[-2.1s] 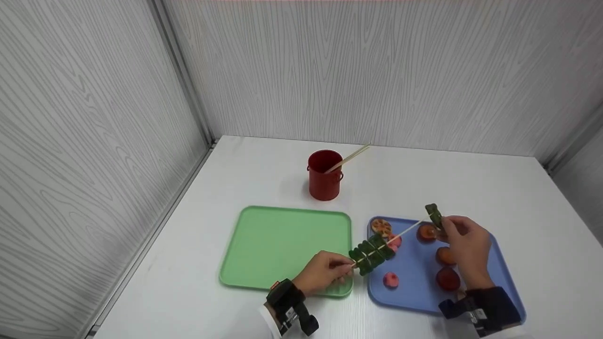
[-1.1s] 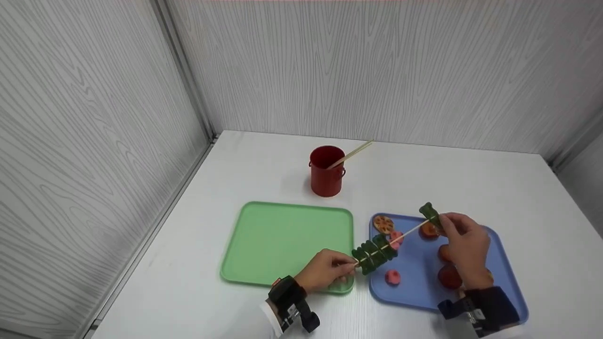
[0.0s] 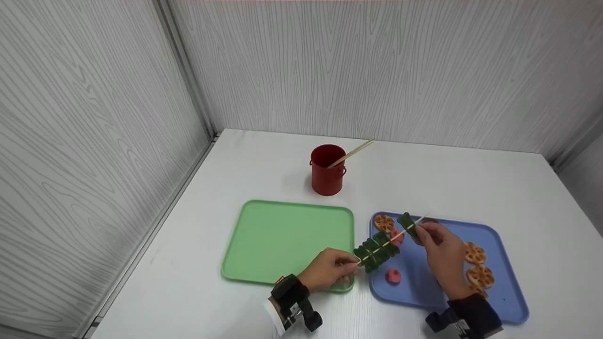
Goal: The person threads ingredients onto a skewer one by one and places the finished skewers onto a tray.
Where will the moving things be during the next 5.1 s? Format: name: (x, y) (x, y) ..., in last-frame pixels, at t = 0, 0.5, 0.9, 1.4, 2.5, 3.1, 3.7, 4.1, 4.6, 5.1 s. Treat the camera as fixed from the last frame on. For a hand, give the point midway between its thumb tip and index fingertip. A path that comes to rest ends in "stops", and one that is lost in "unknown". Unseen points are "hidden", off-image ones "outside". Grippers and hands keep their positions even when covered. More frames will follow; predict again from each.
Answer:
wooden skewer with green vegetable pieces: (385, 244) (386, 242) (387, 242) (386, 243) (373, 240) (318, 233) (276, 239) (264, 238) (256, 239) (255, 239)
green vegetable piece: (409, 225) (400, 230) (395, 232) (394, 233) (382, 228) (330, 212) (282, 216) (268, 219) (262, 221) (259, 221)
left hand: (355, 262) (356, 262) (356, 263) (356, 267) (345, 267) (306, 255) (271, 255) (260, 255) (248, 259) (245, 262)
right hand: (413, 223) (404, 229) (399, 231) (398, 230) (390, 233) (386, 247) (384, 276) (387, 286) (387, 291) (387, 295)

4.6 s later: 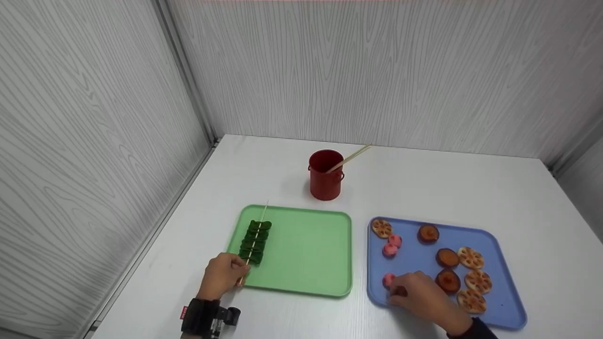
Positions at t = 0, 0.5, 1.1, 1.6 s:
left hand: (246, 263) (243, 266) (242, 262) (266, 248)
right hand: (384, 296) (384, 300) (383, 302) (374, 262)

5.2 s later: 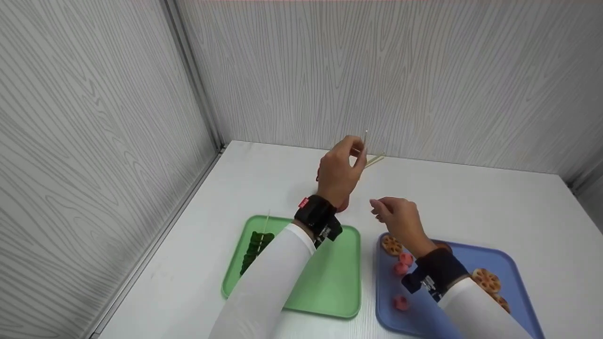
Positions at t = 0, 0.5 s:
wooden skewer: (366, 147) (378, 177)
left hand: (361, 145) (366, 161)
right hand: (366, 200) (380, 187)

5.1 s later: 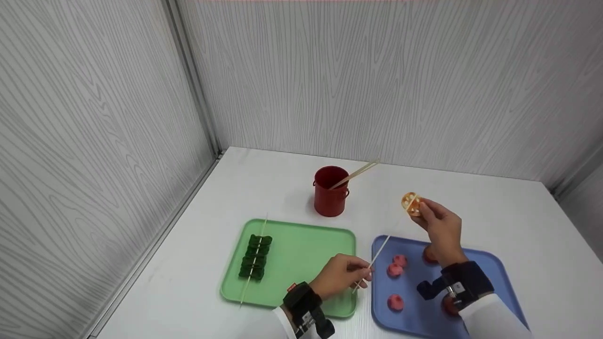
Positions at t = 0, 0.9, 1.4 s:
lotus root slice: (413, 204) (428, 202) (426, 206)
right hand: (416, 197) (430, 198) (428, 198)

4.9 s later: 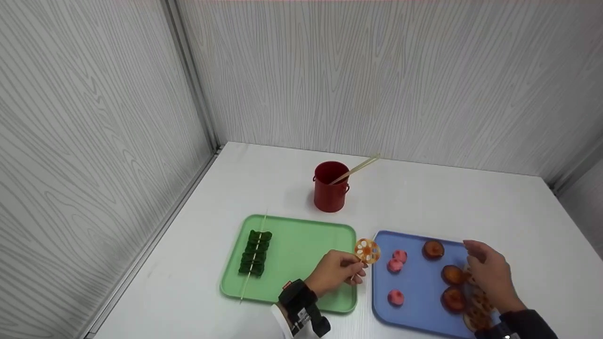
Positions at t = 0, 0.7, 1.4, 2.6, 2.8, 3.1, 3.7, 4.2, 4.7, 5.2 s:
wooden skewer: (374, 239) (379, 242) (382, 244) (402, 264) (401, 264) (403, 265) (404, 267) (403, 269) (404, 264) (404, 260)
lotus root slice: (367, 251) (370, 256) (373, 259) (380, 276) (379, 276) (380, 278) (381, 281) (379, 280) (381, 277) (382, 274)
lotus root slice: (470, 274) (475, 275) (470, 270) (461, 238) (462, 240) (464, 241) (462, 240) (458, 243) (437, 246) (414, 253)
left hand: (361, 263) (364, 266) (365, 271) (366, 281) (365, 282) (366, 283) (366, 285) (364, 283) (367, 282) (369, 280)
right hand: (462, 244) (470, 264) (463, 258) (463, 227) (464, 228) (467, 230) (465, 229) (457, 232) (438, 236) (413, 244)

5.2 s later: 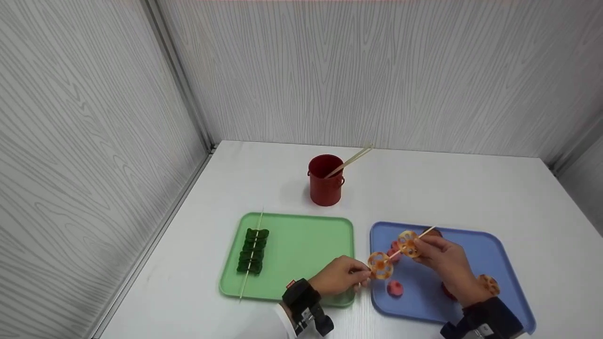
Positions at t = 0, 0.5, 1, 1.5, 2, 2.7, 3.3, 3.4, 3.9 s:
lotus root slice: (410, 244) (395, 247) (393, 243) (393, 246) (394, 249) (396, 251) stops
lotus root slice: (488, 285) (488, 285) (488, 285) (488, 285) (488, 285) (486, 287) (481, 284) (480, 271) (464, 241)
right hand: (410, 234) (397, 237) (407, 235) (436, 235) (462, 262) (470, 275) (473, 268) (475, 261) (467, 233)

